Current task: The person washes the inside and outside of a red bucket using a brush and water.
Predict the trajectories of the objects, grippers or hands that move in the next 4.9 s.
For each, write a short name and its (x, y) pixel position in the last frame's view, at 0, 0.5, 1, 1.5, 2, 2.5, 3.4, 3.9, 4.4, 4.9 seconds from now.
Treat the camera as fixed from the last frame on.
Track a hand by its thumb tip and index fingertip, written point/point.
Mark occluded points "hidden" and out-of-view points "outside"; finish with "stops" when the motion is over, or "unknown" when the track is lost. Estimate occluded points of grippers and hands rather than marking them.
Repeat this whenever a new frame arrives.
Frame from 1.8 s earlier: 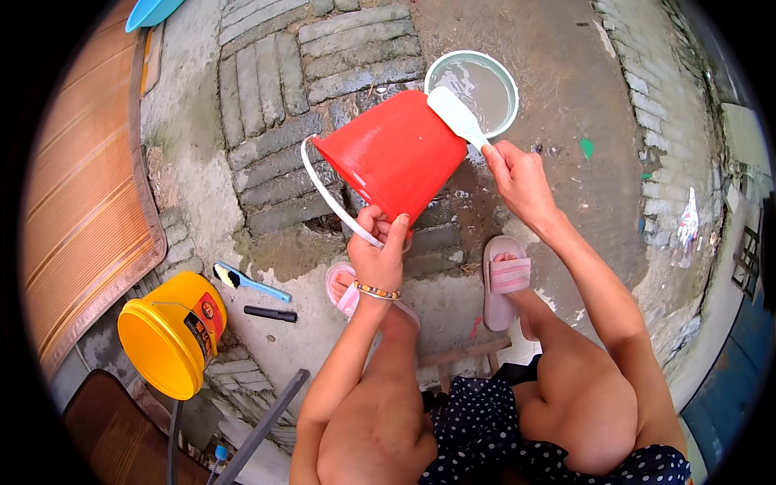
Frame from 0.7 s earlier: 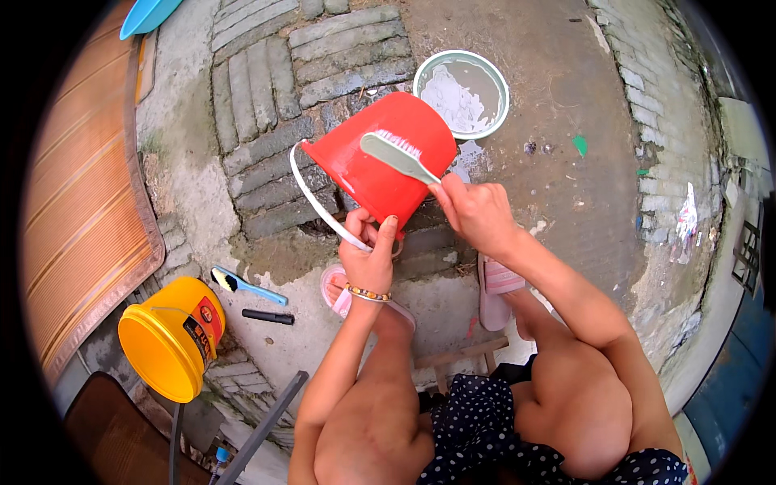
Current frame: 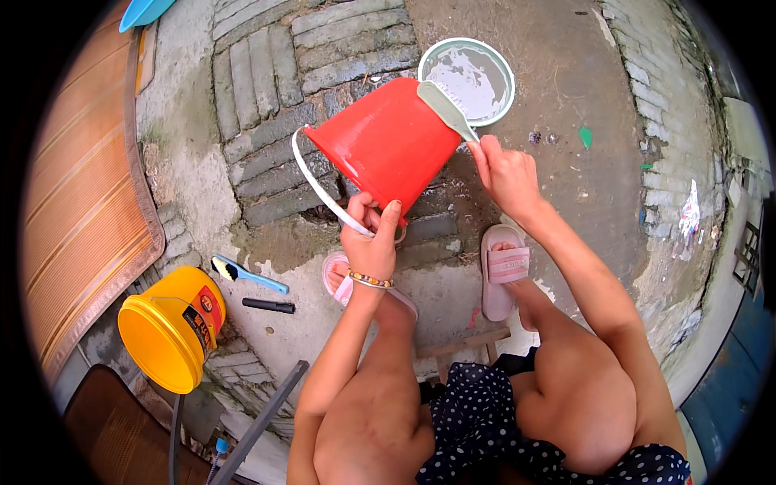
red bucket with white handle: (386, 143) (361, 153) (381, 159) (365, 161) (366, 154) (366, 162) (386, 160) (370, 164) (378, 161) (348, 157)
pale green scrub brush: (451, 115) (370, 196) (483, 102) (405, 149) (408, 135) (381, 172) (449, 117) (391, 202) (438, 110) (481, 87)
left hand: (394, 203)/(382, 200) (359, 202)/(351, 203) (332, 212)/(346, 199) (352, 198)/(353, 211) (382, 211)/(376, 209) (407, 233)/(393, 217) (336, 184)/(343, 197) (309, 180)/(319, 188) (322, 184)/(333, 186) (320, 189)/(322, 198)
right hand: (469, 148)/(486, 158) (406, 221)/(430, 221) (502, 121)/(510, 136) (434, 183)/(455, 188) (437, 164)/(458, 169) (417, 197)/(441, 198) (469, 149)/(486, 157) (425, 224)/(448, 228) (459, 144)/(477, 152) (497, 105)/(510, 118)

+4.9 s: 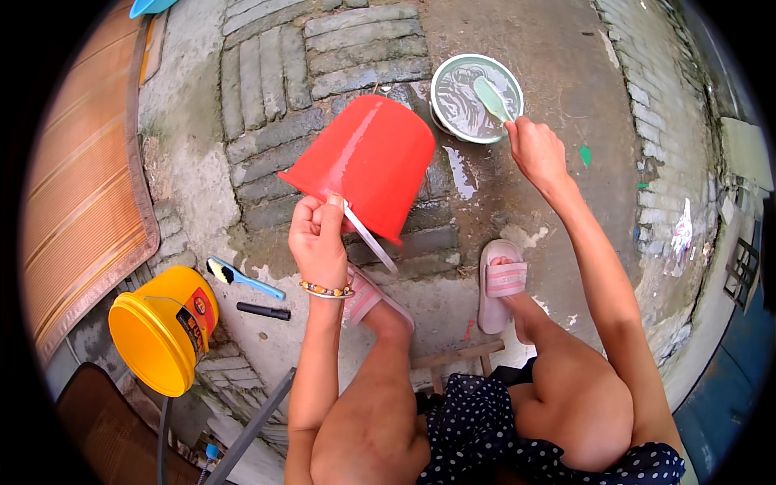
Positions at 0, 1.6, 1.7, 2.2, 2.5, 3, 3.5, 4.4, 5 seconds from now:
pale green scrub brush: (495, 103) (436, 134) (415, 144) (414, 147) (435, 128) (439, 124) (440, 127) (459, 110) (392, 173)
right hand: (509, 122)/(520, 135) (454, 173)/(471, 181) (447, 173)/(464, 181) (445, 175)/(463, 184) (449, 170)/(465, 178) (457, 161)/(473, 169) (461, 163)/(476, 171) (477, 141)/(486, 153) (432, 193)/(449, 199)

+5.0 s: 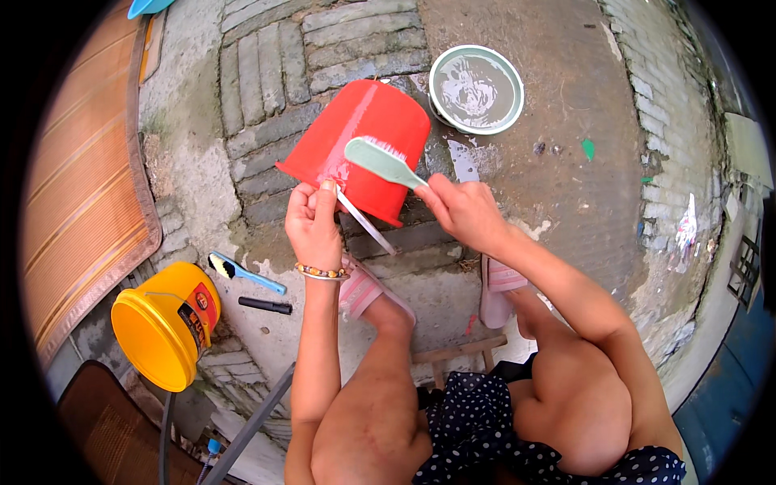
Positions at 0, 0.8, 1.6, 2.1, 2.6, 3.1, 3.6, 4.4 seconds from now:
red bucket with white handle: (358, 149) (386, 162) (385, 167) (388, 167) (392, 165) (394, 166) (382, 165) (384, 173)
pale green scrub brush: (389, 166) (458, 118) (477, 100) (399, 210) (464, 122) (502, 90) (453, 120) (395, 211)
left hand: (327, 182)/(326, 192) (413, 231)/(397, 221) (418, 239)/(400, 218) (401, 227)/(390, 216) (397, 220)/(386, 216) (385, 209)/(378, 206) (370, 210)/(368, 207) (404, 234)/(393, 217)
right hand: (429, 186)/(448, 192) (474, 154)/(487, 167) (495, 124)/(506, 138) (450, 220)/(468, 221) (481, 159)/(496, 171) (512, 110)/(520, 126) (467, 160)/(481, 171) (447, 208)/(465, 212)

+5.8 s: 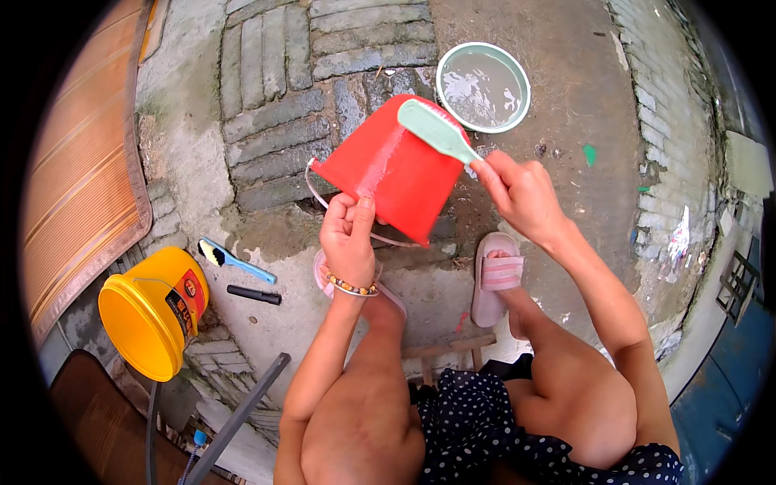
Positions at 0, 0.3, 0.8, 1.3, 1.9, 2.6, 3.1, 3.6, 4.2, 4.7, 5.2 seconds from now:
red bucket with white handle: (390, 166) (379, 156) (391, 160) (406, 165) (404, 164) (402, 160) (384, 157) (389, 160) (396, 158) (399, 162) (386, 166)
pale green scrub brush: (441, 135) (440, 126) (411, 182) (484, 108) (416, 181) (517, 90) (417, 152) (455, 123) (474, 110) (507, 92) (443, 131)
left hand: (363, 197)/(369, 199) (372, 202)/(366, 204) (401, 225)/(393, 210) (355, 196)/(363, 202) (355, 193)/(362, 199) (347, 183)/(359, 186) (371, 207)/(366, 200) (377, 213)/(368, 208) (381, 206)/(370, 187) (394, 208)/(372, 181) (348, 201)/(359, 193)
right hand: (476, 170)/(489, 179) (464, 170)/(482, 179) (454, 203)/(474, 207) (506, 138)/(516, 156) (453, 211)/(477, 217) (525, 114)/(536, 129) (448, 190)/(470, 196) (480, 163)/(492, 177) (491, 142)/(498, 159) (517, 112)/(526, 133) (462, 171)/(474, 179)

